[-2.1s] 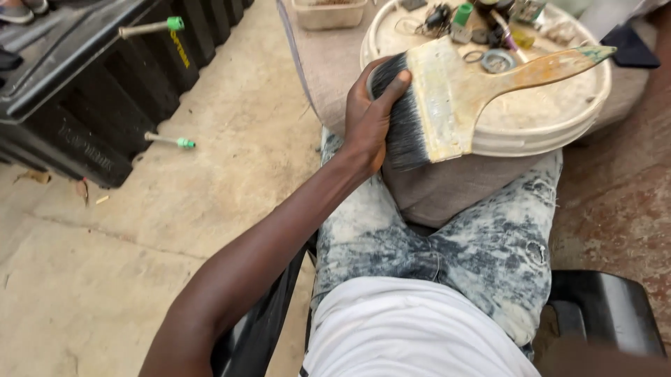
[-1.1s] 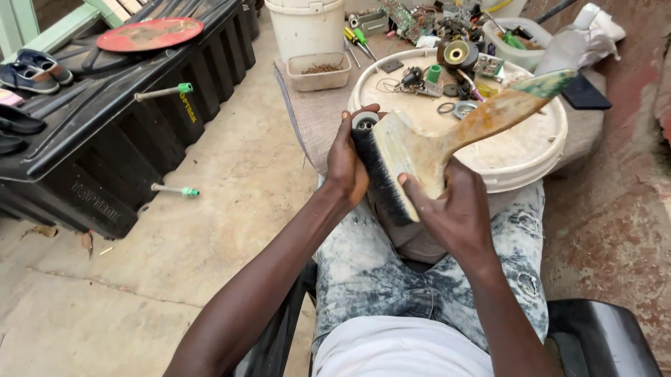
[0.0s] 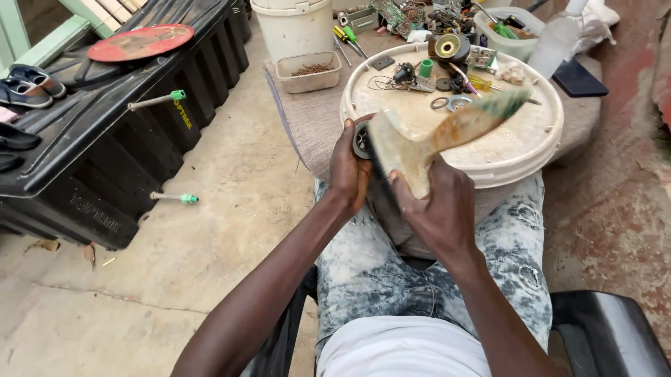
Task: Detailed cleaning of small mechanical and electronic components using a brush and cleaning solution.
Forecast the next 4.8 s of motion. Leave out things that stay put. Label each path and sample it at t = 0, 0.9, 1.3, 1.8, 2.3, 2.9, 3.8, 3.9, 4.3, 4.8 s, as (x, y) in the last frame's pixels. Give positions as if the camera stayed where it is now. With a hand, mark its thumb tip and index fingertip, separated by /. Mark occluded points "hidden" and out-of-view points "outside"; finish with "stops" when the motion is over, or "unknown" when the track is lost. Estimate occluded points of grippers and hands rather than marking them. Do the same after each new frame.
wide wooden paintbrush with black bristles: (414, 152) (454, 97) (548, 75) (537, 87) (528, 64) (461, 148) (464, 86) (443, 119) (445, 94) (434, 118)
round metal sink strainer: (363, 139) (377, 122) (413, 94) (420, 97) (426, 97) (385, 101) hidden hidden hidden hidden
left hand: (350, 120)/(373, 115) (373, 100)/(377, 105) (402, 76)/(405, 80) (411, 84)/(416, 81) (412, 77)/(433, 71) (358, 78)/(392, 80) (374, 75)/(412, 66) (358, 77)/(397, 70) (363, 75)/(400, 59) (347, 68)/(384, 61)
right hand: (387, 173)/(410, 183) (429, 122)/(438, 120) (501, 86)/(510, 87) (503, 99)/(509, 104) (491, 87)/(501, 90) (444, 159)/(456, 166) (436, 106)/(448, 118) (420, 143)/(438, 151) (421, 116)/(435, 125) (421, 142)/(436, 151)

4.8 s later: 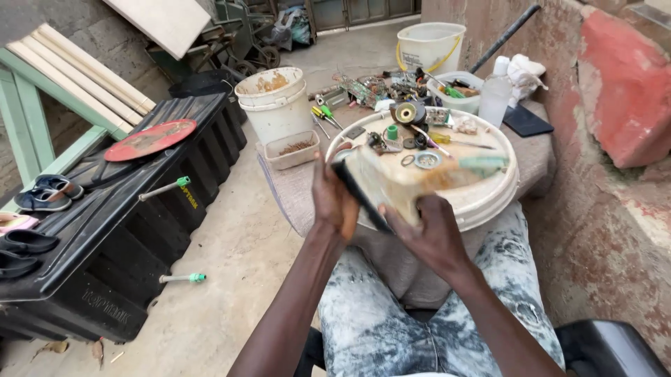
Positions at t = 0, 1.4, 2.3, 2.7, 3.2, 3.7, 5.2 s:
wide wooden paintbrush with black bristles: (392, 186) (428, 156) (413, 193) (412, 180) (404, 203) (389, 203) (407, 195)
round metal sink strainer: hidden (363, 115) (379, 69) (365, 83) (385, 65) (425, 20) hidden
left hand: (319, 155)/(349, 143) (358, 105)/(358, 105) (376, 61)/(380, 60) (366, 72)/(372, 70) (386, 60)/(388, 51) (424, 19)/(427, 10) (415, 75)/(419, 69)
right hand: (385, 207)/(400, 212) (407, 136)/(409, 133) (405, 142)/(409, 136) (398, 124)/(395, 121) (405, 144)/(403, 141) (411, 137)/(406, 132) outside

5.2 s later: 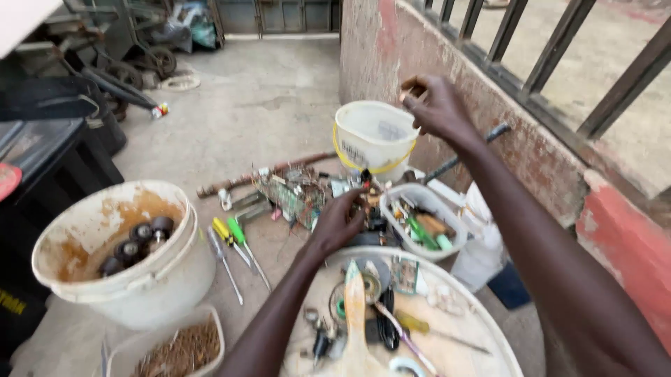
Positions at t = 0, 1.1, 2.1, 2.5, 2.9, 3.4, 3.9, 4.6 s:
wide wooden paintbrush with black bristles: (359, 356) (359, 356) (422, 271) (390, 277) (393, 261) (380, 270) (382, 276) (384, 314)
round metal sink strainer: (407, 369) (421, 330) (312, 308) (308, 299) (324, 305) (311, 294) (315, 300) (284, 296)
left hand: (366, 207)/(369, 194) (420, 340)/(430, 322) (310, 333)/(314, 309) (307, 322)/(308, 304) (323, 322)/(324, 305) (306, 313)/(307, 299) (319, 318)/(310, 303) (305, 322)/(299, 309)
right hand: (406, 101)/(404, 92) (449, 351)/(434, 351) (440, 376)/(448, 316) outside/(410, 343) (385, 366)/(416, 324) outside/(389, 334) outside/(409, 318) outside

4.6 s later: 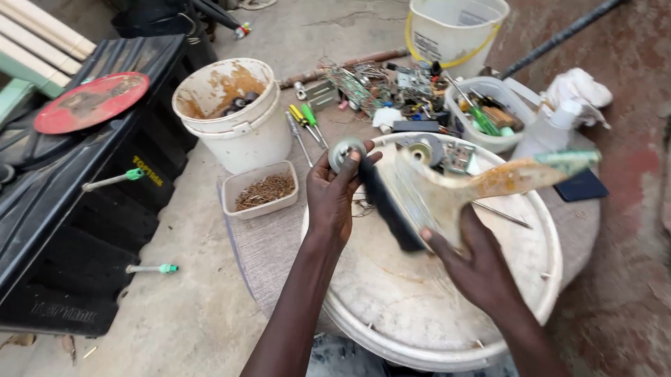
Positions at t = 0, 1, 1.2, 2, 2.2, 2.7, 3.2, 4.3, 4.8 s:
wide wooden paintbrush with black bristles: (435, 196) (444, 190) (489, 168) (460, 199) (465, 159) (447, 170) (477, 192) (425, 186) (431, 203)
round metal sink strainer: (347, 156) (358, 163) (367, 171) (358, 162) (389, 169) (374, 170) (358, 171) (362, 182) (358, 176)
left hand: (362, 156)/(358, 150) (371, 172)/(368, 157) (376, 179)/(377, 163) (369, 167)/(364, 155) (391, 173)/(393, 166) (374, 164)/(383, 165) (349, 143)/(372, 141) (346, 143)/(379, 141) (350, 141)/(393, 144)
right hand: (427, 229)/(448, 216) (442, 221)/(455, 190) (470, 203)/(499, 155) (454, 227)/(471, 203) (446, 197)/(466, 176) (433, 204)/(457, 176) (459, 220)/(482, 186) (417, 211)/(441, 203) (421, 223)/(434, 212)

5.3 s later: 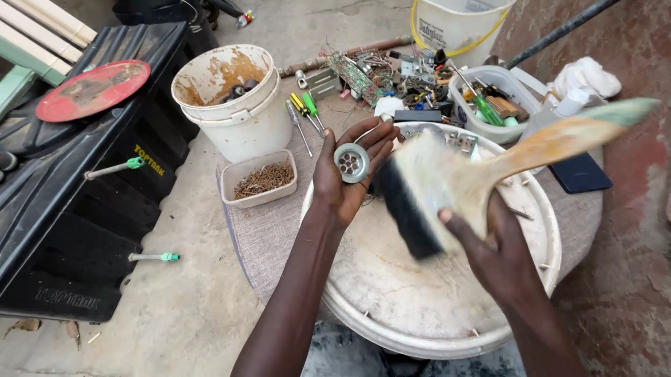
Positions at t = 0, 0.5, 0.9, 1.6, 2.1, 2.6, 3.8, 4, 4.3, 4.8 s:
wide wooden paintbrush with black bristles: (456, 186) (463, 164) (435, 168) (465, 180) (437, 168) (539, 166) (387, 246) (397, 255) stops
round metal sink strainer: (351, 162) (351, 161) (355, 170) (360, 185) (362, 178) (340, 168) (338, 160) (344, 155) (395, 182) (424, 178)
left hand: (332, 128)/(377, 123) (312, 124)/(375, 112) (347, 139)/(382, 139) (343, 149)/(377, 158) (342, 147)/(373, 144) (325, 137)/(349, 139) (343, 151)/(355, 142) (351, 145)/(352, 150) (396, 163)/(395, 175) (406, 176)/(417, 166)
right hand: (440, 210)/(452, 169) (443, 189)/(455, 156) (432, 197)/(446, 175) (447, 214)/(472, 217) (418, 198)/(429, 186) (510, 197)/(536, 170) (386, 298)/(391, 237) (402, 296)/(397, 242) (423, 229)/(426, 181) (445, 181)/(432, 175)

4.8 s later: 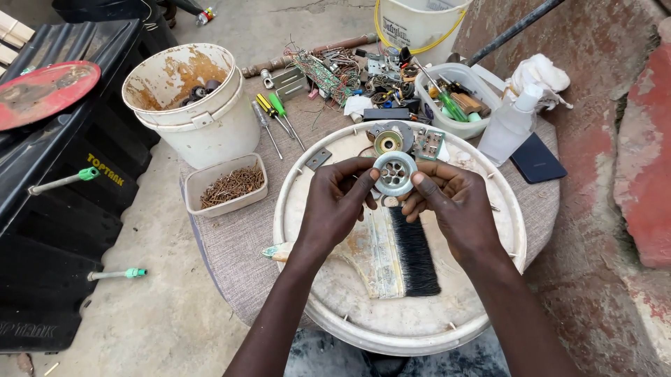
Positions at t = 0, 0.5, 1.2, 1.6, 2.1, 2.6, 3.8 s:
round metal sink strainer: (394, 173) (384, 185) outside outside hidden hidden hidden
small black mechanical part with metal knobs and wires: (347, 187) (347, 187) (347, 187) (347, 187) (347, 187) (347, 187) (339, 156)
left hand: (376, 172)/(386, 162) (389, 179)/(394, 174) (351, 128)/(364, 120) outside (392, 7)/(399, 2) (349, 156)/(346, 143) (337, 169)/(333, 137)
right hand: (414, 176)/(402, 170) (392, 183)/(387, 169) outside outside outside (424, 95)/(417, 85) (362, 152)/(349, 126)

